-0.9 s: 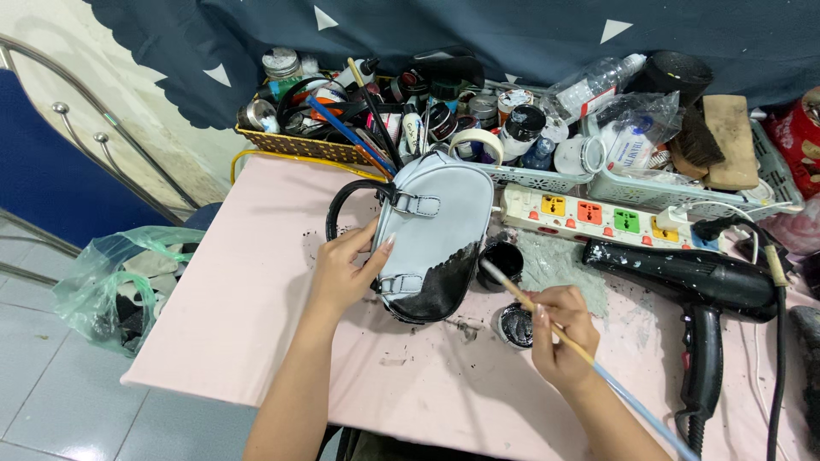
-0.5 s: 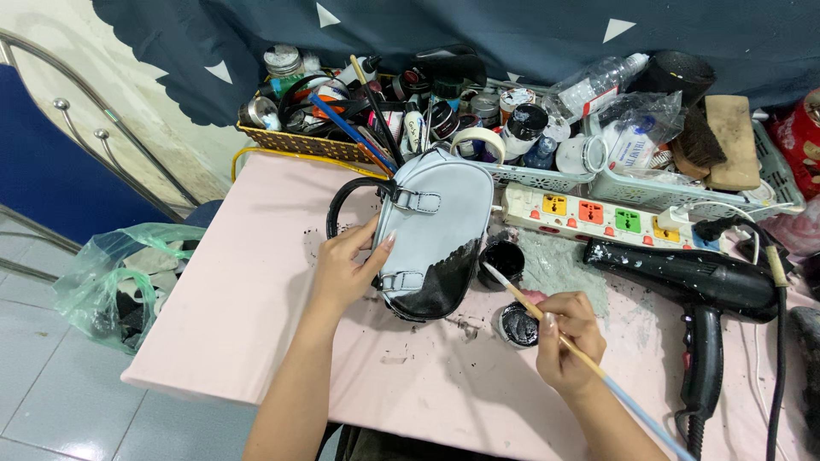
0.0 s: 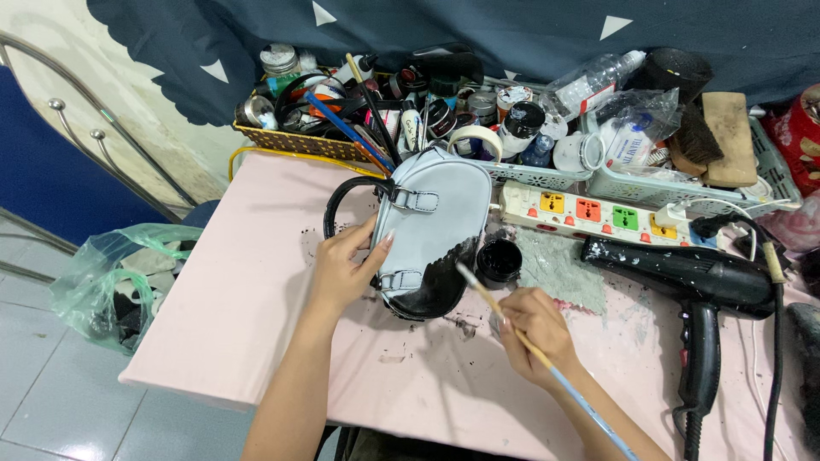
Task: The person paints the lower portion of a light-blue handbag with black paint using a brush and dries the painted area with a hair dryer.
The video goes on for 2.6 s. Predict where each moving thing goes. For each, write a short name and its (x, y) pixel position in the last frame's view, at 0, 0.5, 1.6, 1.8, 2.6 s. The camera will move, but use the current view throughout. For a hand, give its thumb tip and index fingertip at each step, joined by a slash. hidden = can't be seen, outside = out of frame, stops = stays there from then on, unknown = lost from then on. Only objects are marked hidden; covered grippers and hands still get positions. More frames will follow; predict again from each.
paintbrush with wooden and blue handle: (545, 361) (541, 358) (569, 360) stops
black hair dryer: (696, 279) (696, 279) (696, 279) (700, 278) (647, 263)
right hand: (497, 313)/(510, 324) (497, 317)/(509, 321) (647, 321)/(669, 305) (664, 333)/(722, 323) (631, 329)/(664, 289)

